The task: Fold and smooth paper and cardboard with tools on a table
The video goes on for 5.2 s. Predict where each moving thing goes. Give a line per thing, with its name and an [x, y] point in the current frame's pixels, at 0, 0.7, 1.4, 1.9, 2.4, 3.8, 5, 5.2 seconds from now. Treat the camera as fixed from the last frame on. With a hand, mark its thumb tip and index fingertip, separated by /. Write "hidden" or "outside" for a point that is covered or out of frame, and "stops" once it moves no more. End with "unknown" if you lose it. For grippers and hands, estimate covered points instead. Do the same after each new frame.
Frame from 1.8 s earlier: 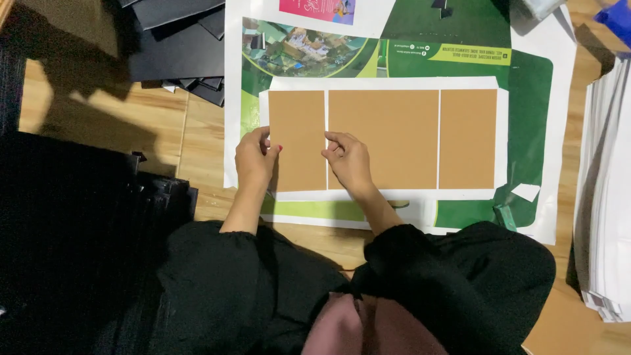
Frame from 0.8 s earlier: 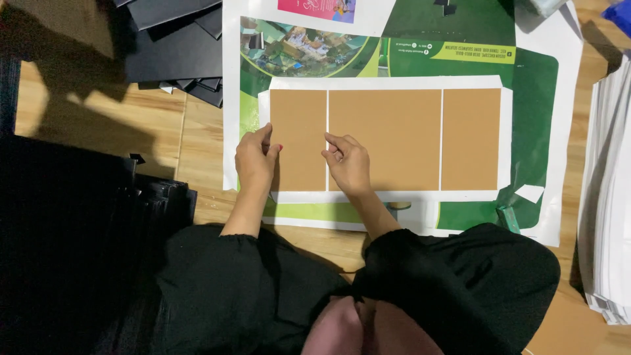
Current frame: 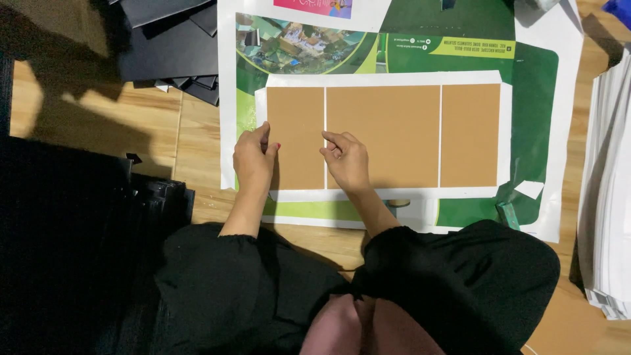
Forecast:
left hand: [274, 145]/[265, 127] [274, 145]/[264, 126] [274, 147]/[265, 127] [274, 147]/[265, 126] [274, 147]/[265, 127] [279, 144]/[261, 120] [371, 164]/[356, 126] [373, 159]/[354, 115]
right hand: [323, 151]/[324, 135] [322, 151]/[323, 135] [323, 152]/[323, 137] [323, 152]/[323, 137] [322, 152]/[323, 137] [330, 149]/[330, 132] [443, 132]/[479, 113] [450, 124]/[484, 110]

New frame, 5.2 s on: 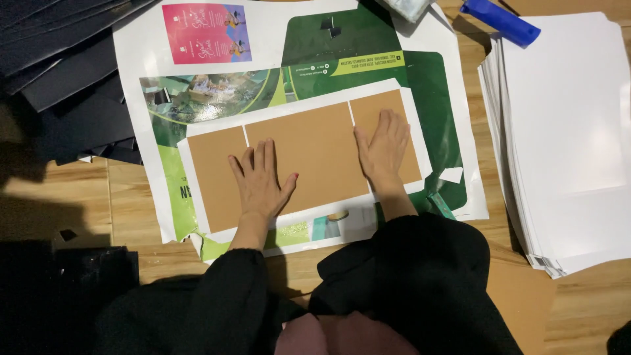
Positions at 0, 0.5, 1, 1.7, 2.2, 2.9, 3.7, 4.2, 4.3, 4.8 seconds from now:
three-panel cardboard cover on paper: [307, 163] [307, 163] [307, 163] [307, 163] [310, 151] [310, 151] [309, 149] [307, 146] [308, 149] [318, 148]
left hand: [296, 174]/[270, 140] [290, 167]/[263, 136] [286, 167]/[257, 137] [207, 176]/[180, 172] [186, 142]/[180, 118] [213, 131]/[200, 113] [200, 122]/[199, 119] [192, 115]/[193, 110] [193, 114]/[193, 110] [207, 170]/[206, 154]
right hand: [356, 129]/[384, 111] [327, 148]/[355, 115] [317, 162]/[339, 127] [422, 106]/[437, 104] [419, 86]/[417, 71] [405, 76]/[408, 75] [401, 77]/[393, 69] [362, 77]/[356, 66] [348, 98]/[355, 80] [395, 109]/[400, 88]

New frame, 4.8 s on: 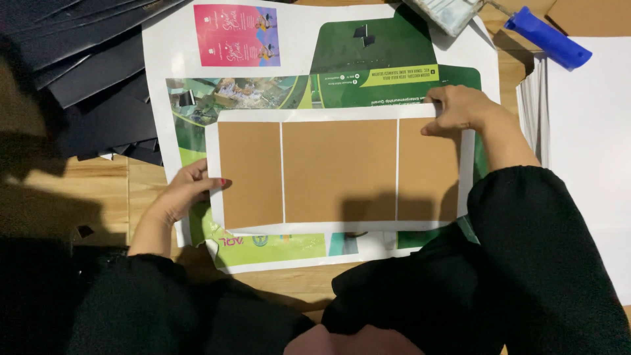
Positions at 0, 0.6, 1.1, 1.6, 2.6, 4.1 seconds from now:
three-panel cardboard cover on paper: [340, 171] [343, 141] [355, 79] [346, 116] [326, 144] [303, 139]
single white paper sheet: hidden [319, 214] [352, 191] [410, 196] [412, 144] [433, 155]
left hand: [222, 183]/[222, 165] [228, 125]/[223, 88] [177, 12]/outside [235, 106]/[214, 82] [221, 142]/[209, 115] [208, 101]/[197, 74]
right hand: [423, 133]/[430, 110] [455, 152]/[478, 125] [486, 136]/[525, 108] [457, 117]/[480, 85] [420, 134]/[445, 112] [416, 166]/[414, 163]

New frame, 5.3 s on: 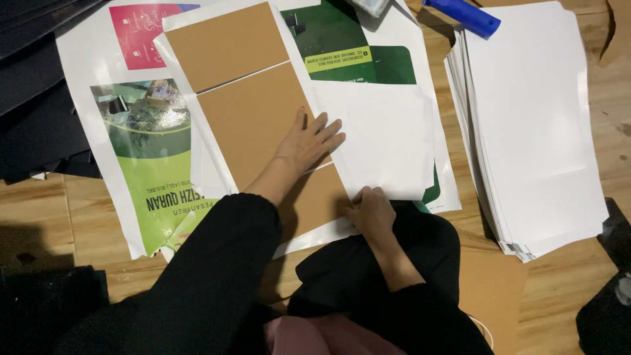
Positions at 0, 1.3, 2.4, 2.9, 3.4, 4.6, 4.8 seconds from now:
three-panel cardboard cover on paper: [256, 128] [263, 138] [264, 141] [265, 153] [266, 160] [237, 152] [234, 158]
small green smoothing tool: [422, 207] hidden [449, 207] [355, 172] [337, 192] [331, 190] [334, 211]
left hand: [299, 155]/[343, 136] [306, 148]/[324, 142] [285, 158]/[316, 127] [291, 141]/[319, 124] [267, 117]/[276, 65] [274, 179]/[304, 147] [275, 183]/[304, 147]
right hand: [344, 209]/[359, 203] [334, 213]/[345, 198] [444, 215]/[450, 206] [326, 186]/[356, 173] [332, 204]/[337, 187] [338, 196]/[338, 183] [342, 215]/[342, 206]

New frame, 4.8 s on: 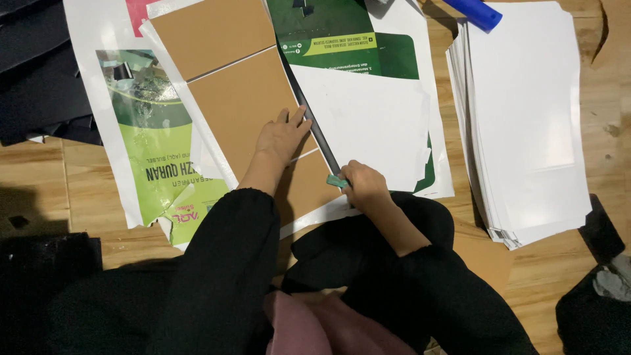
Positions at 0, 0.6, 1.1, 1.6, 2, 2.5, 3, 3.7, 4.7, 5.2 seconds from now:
three-panel cardboard cover on paper: [248, 111] [248, 111] [248, 111] [248, 111] [248, 111] [253, 140] [259, 135] [261, 141] stops
small green smoothing tool: [337, 182] [324, 148] [335, 188] [319, 151] [325, 182] [320, 142] [322, 144] [316, 133] [310, 145] [323, 192]
left hand: [280, 156]/[310, 122] [286, 173]/[306, 129] [284, 176]/[306, 130] [284, 179]/[304, 117] [280, 168]/[306, 128] [283, 153]/[311, 112] [262, 134]/[298, 77] [272, 152]/[284, 80] [278, 152]/[285, 87] [277, 148]/[285, 84]
right hand: [343, 191]/[344, 182] [331, 158]/[330, 147] [342, 194]/[344, 185] [326, 162]/[327, 153] [326, 190]/[330, 177] [316, 150]/[323, 140] [320, 155]/[328, 144] [312, 142]/[321, 130] [311, 144]/[319, 149] [325, 200]/[328, 190]

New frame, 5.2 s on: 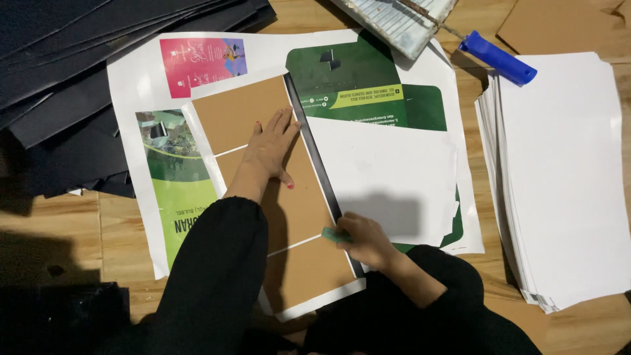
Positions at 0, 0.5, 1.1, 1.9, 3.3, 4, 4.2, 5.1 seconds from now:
small green smoothing tool: [335, 236] [308, 168] [291, 88] [294, 123] [345, 203] [318, 174] [299, 128] [330, 223]
left hand: [288, 191]/[298, 126] [287, 192]/[292, 129] [282, 196]/[290, 128] [286, 196]/[286, 133] [293, 236]/[288, 175] [296, 240]/[281, 179] [295, 245]/[279, 183] [296, 235]/[281, 176]
right hand: [337, 245]/[340, 234] [309, 179]/[312, 166] [291, 99]/[295, 88] [301, 133]/[298, 122] [345, 215]/[350, 199] [324, 185]/[324, 172] [305, 140]/[305, 126] [335, 230]/[338, 219]

